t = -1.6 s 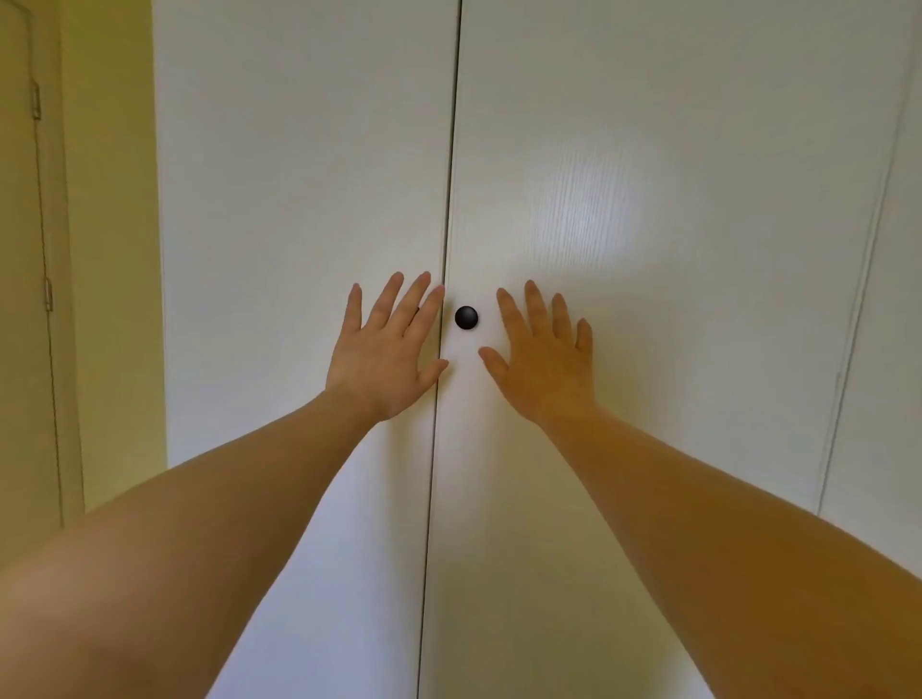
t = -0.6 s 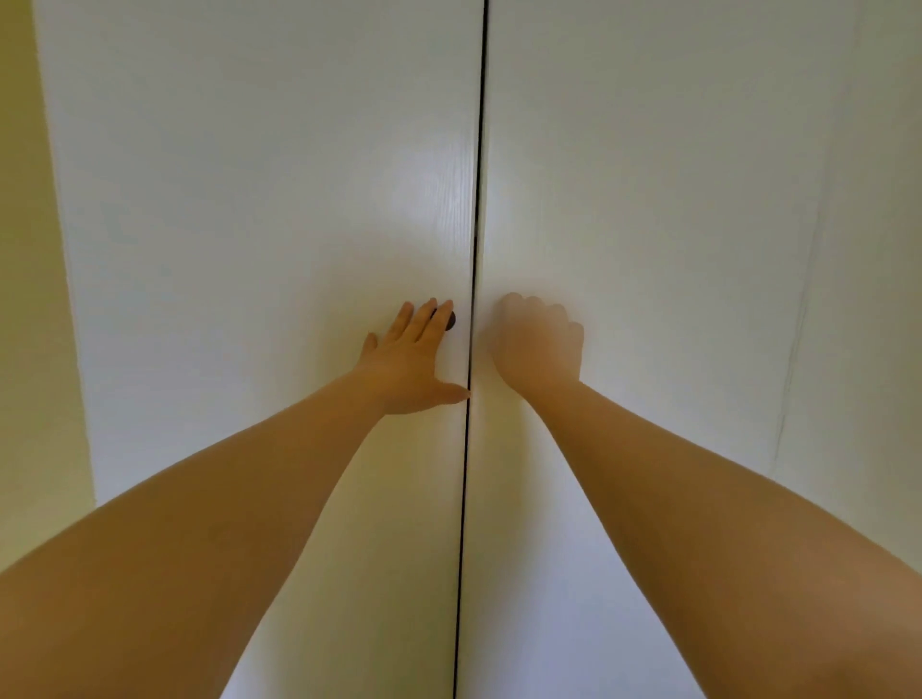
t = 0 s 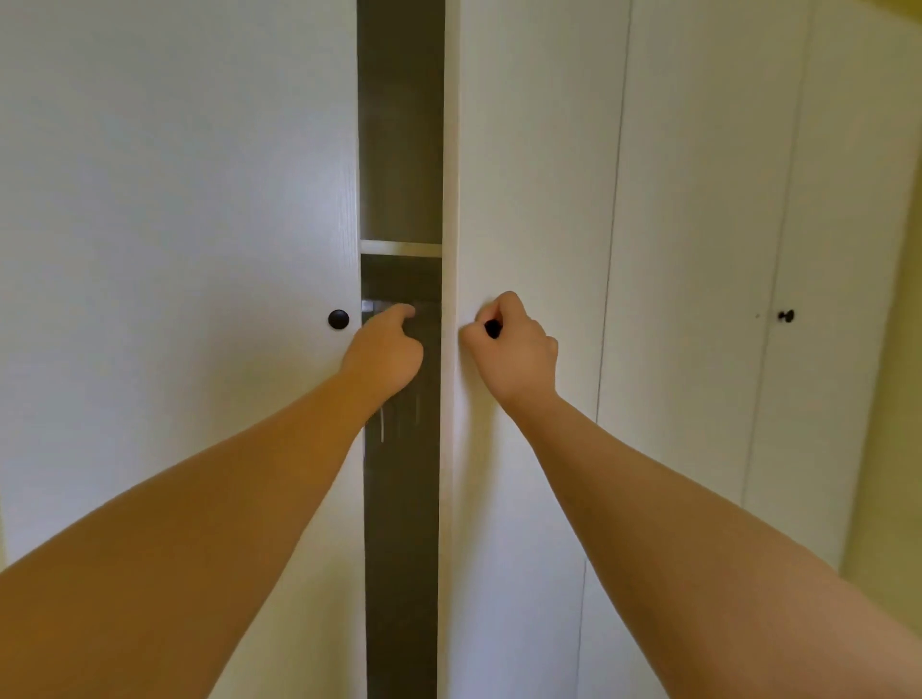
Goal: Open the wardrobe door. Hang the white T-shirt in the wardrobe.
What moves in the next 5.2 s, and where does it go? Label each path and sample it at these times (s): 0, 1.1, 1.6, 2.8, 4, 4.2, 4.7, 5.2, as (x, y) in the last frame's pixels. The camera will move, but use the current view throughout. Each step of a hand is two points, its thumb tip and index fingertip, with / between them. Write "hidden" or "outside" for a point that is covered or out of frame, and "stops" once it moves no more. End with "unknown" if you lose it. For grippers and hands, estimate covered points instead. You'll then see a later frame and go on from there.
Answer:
white wardrobe door (right-hinged): (526, 346) (761, 347) (745, 353) (745, 353) hidden hidden hidden hidden
white wardrobe door (left-hinged): (173, 339) (173, 339) (173, 339) (199, 364) outside outside outside outside
left hand: (410, 337)/(413, 296) (629, 354)/(633, 324) (433, 377)/(439, 360) (335, 325)/(340, 316) outside outside unknown
right hand: (475, 320)/(483, 323) (797, 308)/(810, 254) (542, 370)/(550, 340) (363, 355)/(346, 358) outside outside unknown

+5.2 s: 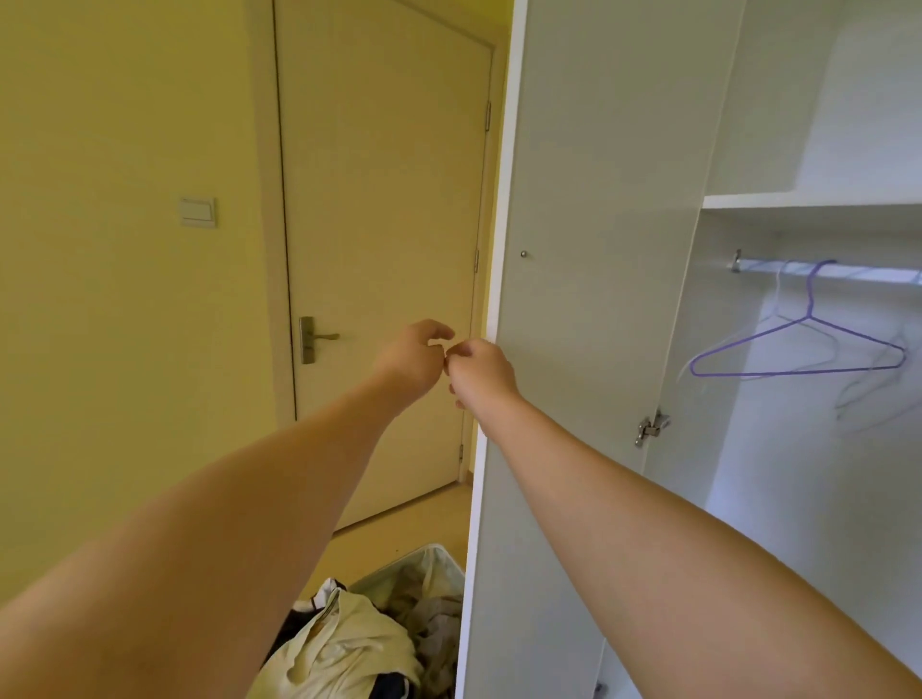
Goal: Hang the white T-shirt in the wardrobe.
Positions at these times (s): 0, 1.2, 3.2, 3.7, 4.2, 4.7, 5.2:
white T-shirt: (339, 651) (339, 651) (301, 652) (282, 592) (240, 534) (210, 519) outside
left hand: (430, 345)/(452, 326) (258, 579)/(275, 574) (286, 665)/(289, 680) (268, 598)/(263, 594) (258, 526)/(252, 518) (246, 530)/(266, 518) (354, 577)/(362, 594)
right hand: (453, 357)/(440, 354) (320, 578)/(316, 582) (318, 691)/(316, 688) (289, 612)/(290, 632) (269, 577)/(264, 556) (299, 524)/(274, 522) (388, 540)/(373, 556)

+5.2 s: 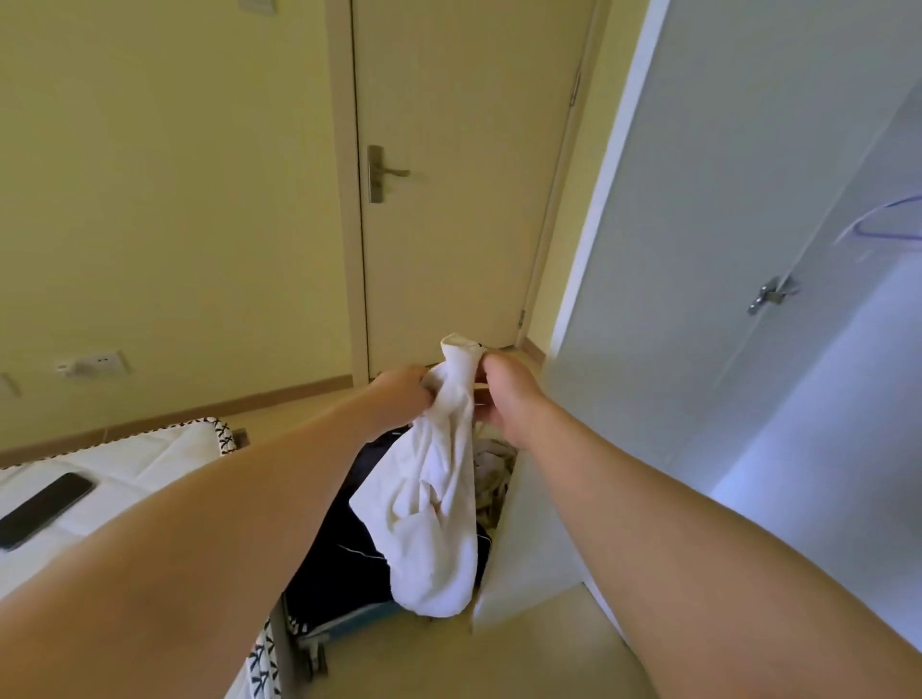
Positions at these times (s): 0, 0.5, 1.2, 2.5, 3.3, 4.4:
white T-shirt: (429, 497) (615, 591) (736, 596) (728, 586) (862, 606) (877, 446)
left hand: (422, 386)/(429, 402) (659, 368)/(627, 392) (832, 329)/(808, 349) (813, 289)/(818, 291) (771, 405)/(779, 397) (843, 189)/(878, 177)
right hand: (458, 354)/(443, 368) (719, 336)/(681, 368) (887, 332)/(866, 293) (771, 383)/(784, 372) outside/(898, 369) outside

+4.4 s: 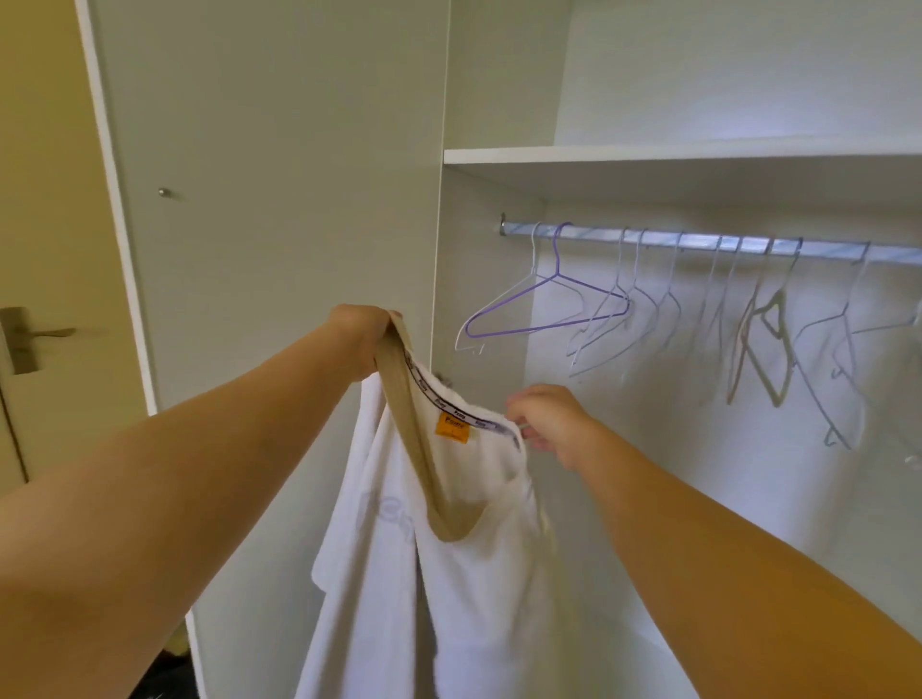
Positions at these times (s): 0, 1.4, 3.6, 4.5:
white T-shirt: (439, 548) (467, 403) (472, 413) (492, 521)
white wire hanger: (526, 306) (526, 306) (535, 286) (566, 355)
left hand: (382, 333)/(390, 326) (464, 319)/(467, 313) (490, 341)/(495, 345) (489, 324)/(479, 285)
right hand: (510, 423)/(504, 411) (489, 301)/(490, 304) (529, 300)/(526, 300) (621, 400)/(610, 393)

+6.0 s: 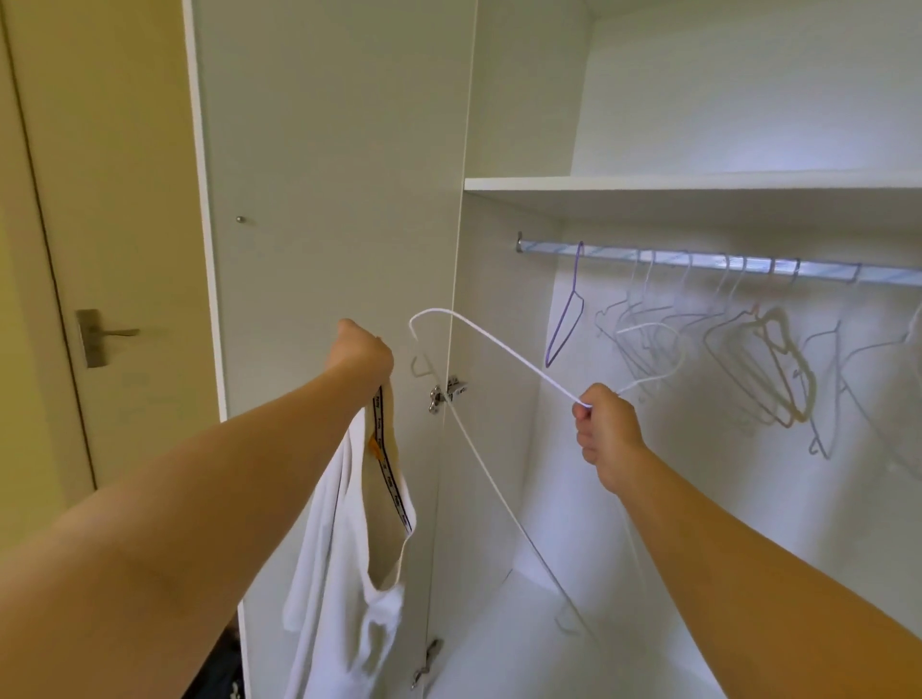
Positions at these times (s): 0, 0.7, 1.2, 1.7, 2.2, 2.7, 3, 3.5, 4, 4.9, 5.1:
white T-shirt: (350, 562) (394, 530) (432, 533) (437, 507) (436, 506) (440, 524) (440, 519) (457, 542) (485, 566) (491, 570) (497, 566)
white wire hanger: (555, 440) (529, 447) (529, 434) (495, 327) (454, 333) (415, 351) (406, 347) (472, 390) (500, 407) (527, 398) (530, 394)
left hand: (368, 344)/(351, 336) (449, 337)/(448, 340) (511, 368)/(515, 358) (462, 283)/(466, 277) (423, 285)/(419, 275) (377, 324)/(375, 313) (376, 317)/(372, 307) (444, 348)/(437, 339) (487, 370)/(478, 356) (464, 358)/(457, 374) (469, 357)/(466, 367)
right hand: (583, 407)/(582, 416) (550, 410)/(551, 416) (540, 382)/(536, 390) (496, 444)/(494, 452) (581, 456)/(572, 448) (617, 423)/(589, 423) (621, 409)/(596, 411) (578, 397)/(555, 399) (550, 384)/(552, 396) (578, 393)/(601, 411) (592, 398)/(609, 415)

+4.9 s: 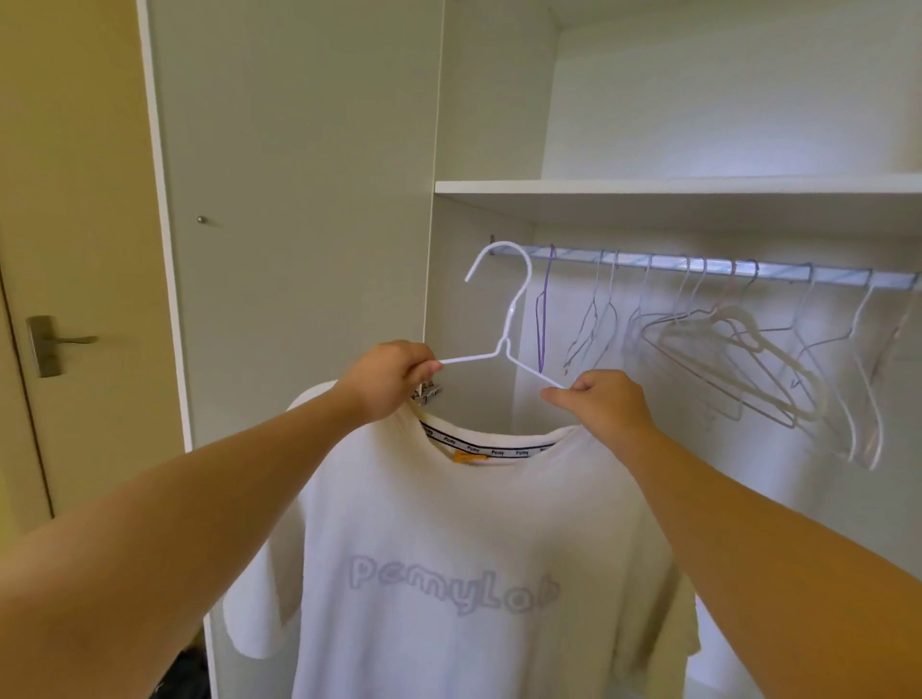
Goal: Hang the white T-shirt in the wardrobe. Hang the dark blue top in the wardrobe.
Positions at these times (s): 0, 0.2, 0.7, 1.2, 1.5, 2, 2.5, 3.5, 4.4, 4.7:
white T-shirt: (464, 569) (470, 565) (535, 541) (493, 445) (495, 381) (486, 390) (478, 412) (478, 412) hidden hidden
white wire hanger: (497, 396) (500, 393) (513, 386) (509, 318) (509, 281) (502, 302) (503, 309) (503, 309) hidden hidden
left hand: (434, 358)/(427, 374) (438, 357)/(436, 368) (432, 351)/(453, 350) (445, 310)/(459, 310) (464, 281)/(475, 282) (472, 294)/(480, 294) (463, 300)/(469, 302) (291, 484)/(301, 488) outside outside
right hand: (545, 390)/(568, 407) (559, 395)/(575, 411) (543, 400)/(546, 401) (498, 314)/(496, 314) (500, 280)/(498, 281) (494, 310)/(489, 304) (494, 306)/(497, 307) (343, 501)/(337, 504) outside outside/(11, 645)

